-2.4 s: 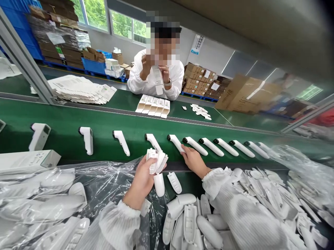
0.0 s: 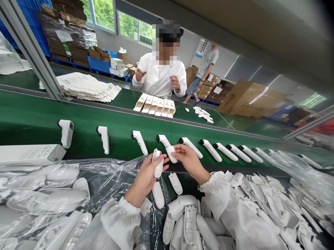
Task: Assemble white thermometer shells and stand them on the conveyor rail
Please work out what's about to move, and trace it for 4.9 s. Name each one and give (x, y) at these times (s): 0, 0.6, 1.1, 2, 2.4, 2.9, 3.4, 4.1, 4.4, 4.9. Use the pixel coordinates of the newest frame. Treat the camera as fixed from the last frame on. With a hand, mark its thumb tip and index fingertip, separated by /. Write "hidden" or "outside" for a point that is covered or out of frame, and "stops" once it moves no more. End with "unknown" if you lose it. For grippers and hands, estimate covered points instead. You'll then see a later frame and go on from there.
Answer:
white battery cover: (172, 154) (175, 146) hidden hidden hidden hidden hidden hidden hidden hidden
white battery cover: (176, 183) (176, 183) (176, 183) (174, 181) (160, 153) (164, 154) (166, 148) hidden hidden hidden
white battery cover: (158, 195) (158, 195) (158, 195) hidden hidden (147, 213) (149, 192) (147, 166) (160, 153) (165, 146)
left hand: (164, 157)/(162, 153) (164, 152)/(165, 163) (155, 149)/(164, 157) (161, 200)/(163, 183) (156, 201)/(160, 188) (159, 194)/(157, 190) (156, 177)/(154, 177) (147, 156)/(145, 161) (152, 162)/(153, 158) (137, 170)/(145, 159)
right hand: (172, 153)/(172, 150) (173, 150)/(170, 143) (167, 147)/(168, 145) (177, 185)/(173, 182) (160, 151)/(158, 150) (165, 151)/(160, 147) (171, 151)/(166, 146) (168, 155)/(167, 146) (160, 155)/(159, 153) (166, 149)/(165, 140)

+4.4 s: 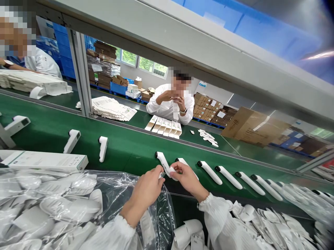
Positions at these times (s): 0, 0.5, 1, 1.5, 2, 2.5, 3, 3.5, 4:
white battery cover: (170, 171) (173, 165) (183, 171) hidden hidden hidden hidden hidden hidden
clear plastic bag of covers: (70, 208) (70, 208) (71, 213) (44, 238) outside (32, 241) (84, 215) (83, 206) (83, 206)
white battery cover: hidden hidden hidden hidden hidden hidden (188, 205) (197, 190) (173, 170)
left hand: (162, 179)/(162, 176) (147, 186)/(155, 176) (147, 175)/(154, 171) (151, 172)/(155, 169) (151, 175)/(156, 172) (154, 177)/(160, 173) (176, 184)/(180, 183) (182, 209)/(179, 195) (176, 210)/(178, 202)
right hand: (169, 173)/(168, 171) (173, 168)/(172, 160) (161, 182)/(158, 167) (165, 194)/(160, 188) outside outside/(152, 243) (182, 204)/(179, 209) (196, 184)/(195, 178) (169, 170)/(167, 163)

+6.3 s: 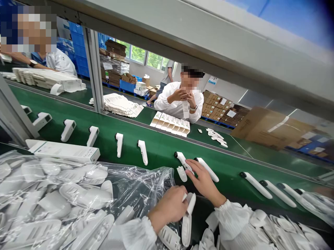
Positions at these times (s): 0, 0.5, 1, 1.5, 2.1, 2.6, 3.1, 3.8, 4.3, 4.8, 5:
white battery cover: (182, 174) (186, 171) (202, 169) hidden hidden hidden hidden hidden hidden hidden hidden
bunch of white battery covers: (190, 203) (180, 189) (181, 191) (179, 191) (174, 189) hidden hidden hidden hidden hidden hidden
white battery cover: hidden hidden hidden hidden hidden (172, 183) (181, 166) (178, 162) hidden hidden hidden
white battery cover: (186, 230) (186, 230) (186, 230) (186, 230) (186, 230) (186, 230) (186, 230) (190, 203) (189, 169) (173, 166) hidden
bunch of white battery covers: hidden hidden hidden hidden hidden hidden hidden (171, 242) (171, 242) outside (168, 243)
left hand: (185, 199)/(187, 199) (179, 188)/(182, 183) (184, 186)/(185, 184) (187, 188)/(187, 184) (177, 183)/(179, 176) (180, 177)/(178, 174) (194, 219)/(189, 193) (188, 203)/(190, 198) (186, 208)/(183, 202) (167, 242)/(166, 249) (168, 232)/(165, 241)
right hand: (187, 170)/(184, 161) (187, 174)/(183, 170) (203, 171)/(200, 164) (196, 178)/(191, 165) (182, 168)/(179, 163) (184, 168)/(181, 159) (179, 165)/(176, 161) (180, 165)/(177, 159) (188, 168)/(183, 164) (172, 164)/(169, 158) (179, 161)/(178, 157)

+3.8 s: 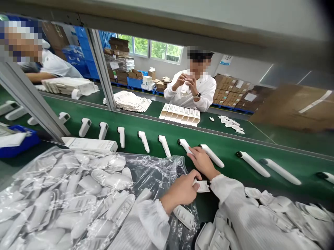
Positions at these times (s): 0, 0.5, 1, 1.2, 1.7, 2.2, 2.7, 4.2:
white battery cover: (201, 186) (198, 155) (183, 154) hidden hidden hidden hidden hidden
bunch of white battery covers: (184, 216) (184, 216) (180, 224) (181, 218) (165, 158) (175, 168) (183, 177) (185, 173)
left hand: (200, 186)/(201, 182) (197, 190)/(195, 185) (181, 217)/(180, 222) (181, 209)/(179, 216) (169, 151)/(167, 152) (181, 160)/(179, 162) (187, 168)/(183, 165) (187, 168)/(184, 164)
right hand: (191, 153)/(188, 147) (198, 155)/(193, 151) (183, 152)/(180, 147) (189, 149)/(188, 145) (192, 158)/(191, 149) (185, 159)/(182, 152) (197, 149)/(197, 149) (188, 156)/(185, 150)

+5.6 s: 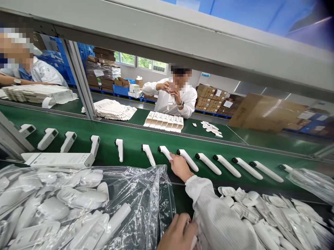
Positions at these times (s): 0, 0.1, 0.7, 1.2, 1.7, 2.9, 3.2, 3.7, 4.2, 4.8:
bunch of white battery covers: hidden (187, 231) (174, 222) (172, 210) (164, 224) (153, 182) (155, 183) (156, 184) (157, 186) (155, 188)
white battery cover: hidden hidden (186, 200) (184, 167) (177, 158) hidden hidden hidden hidden hidden
white battery cover: hidden hidden hidden hidden hidden (174, 164) (172, 159) (178, 158) hidden hidden
white battery cover: hidden hidden hidden hidden hidden hidden hidden hidden (163, 174) (171, 159)
left hand: (191, 246)/(197, 231) (186, 237)/(193, 225) (182, 202)/(177, 203) (178, 195)/(176, 186) (178, 203)/(172, 205) (158, 174)/(153, 166) (162, 175)/(157, 170) (163, 176)/(159, 172) (165, 178)/(160, 173) (160, 182)/(157, 171)
right hand: (171, 160)/(170, 154) (173, 158)/(173, 152) (198, 207)/(183, 191) (184, 164)/(181, 162) (177, 162)/(176, 155) (174, 164)/(171, 163) (175, 164)/(172, 158) (181, 160)/(178, 155) (166, 170)/(164, 167) (174, 163)/(172, 155)

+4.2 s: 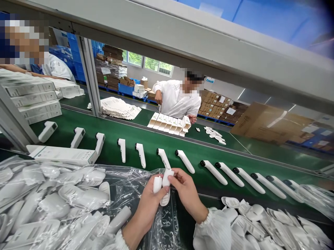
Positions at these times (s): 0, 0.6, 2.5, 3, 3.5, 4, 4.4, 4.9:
white battery cover: (168, 178) (174, 162) hidden hidden hidden hidden hidden hidden
white battery cover: hidden hidden hidden (183, 204) (186, 168) (190, 173) (191, 166) (198, 167)
bunch of white battery covers: hidden hidden hidden hidden (158, 180) (159, 181) (160, 189) (171, 188)
right hand: (170, 174)/(168, 170) (177, 167)/(175, 158) (181, 170)/(180, 164) (185, 201)/(177, 198) (186, 170)/(182, 157) (191, 173)/(190, 171) (195, 171)/(192, 163) (200, 170)/(198, 164)

